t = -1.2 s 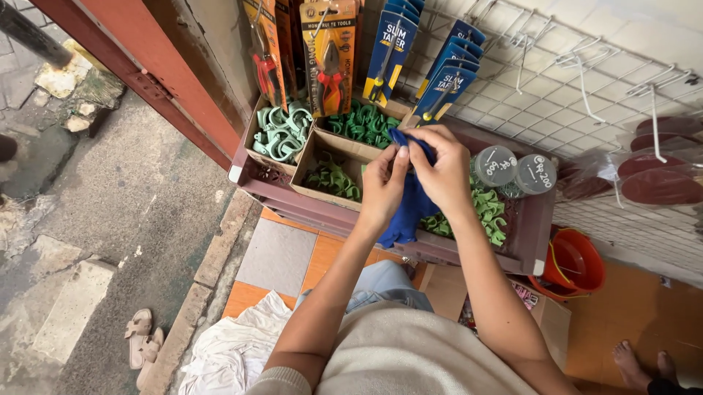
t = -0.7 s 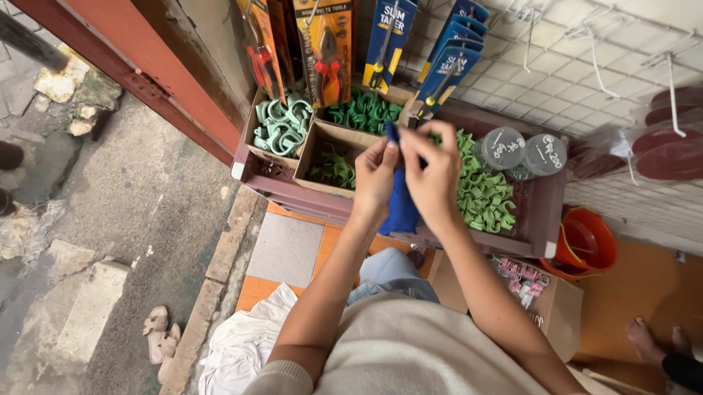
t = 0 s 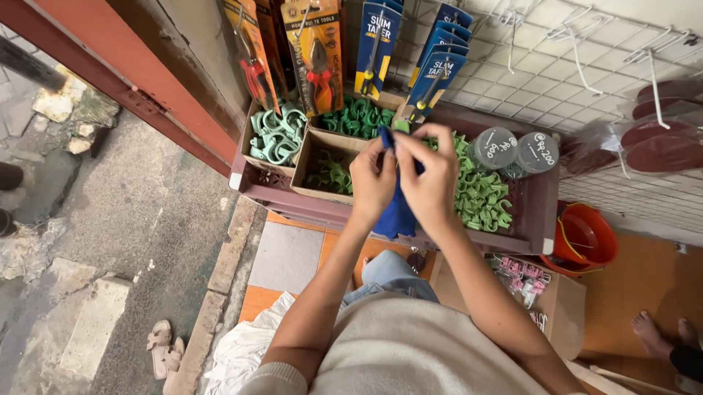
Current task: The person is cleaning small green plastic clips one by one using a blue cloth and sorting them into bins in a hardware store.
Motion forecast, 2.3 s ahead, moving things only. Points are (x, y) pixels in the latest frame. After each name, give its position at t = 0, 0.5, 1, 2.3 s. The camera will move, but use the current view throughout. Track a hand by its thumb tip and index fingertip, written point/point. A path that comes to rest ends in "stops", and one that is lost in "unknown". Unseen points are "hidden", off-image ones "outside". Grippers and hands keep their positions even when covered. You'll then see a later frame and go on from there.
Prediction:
blue cloth: (397, 206) (411, 198) (414, 198) (430, 190)
left hand: (390, 148)/(401, 143) (410, 143)/(419, 138) (410, 138)/(425, 136) (391, 129)/(407, 131)
right hand: (399, 143)/(393, 132) (421, 121)/(415, 112) (417, 130)/(411, 122) (438, 131)/(434, 121)

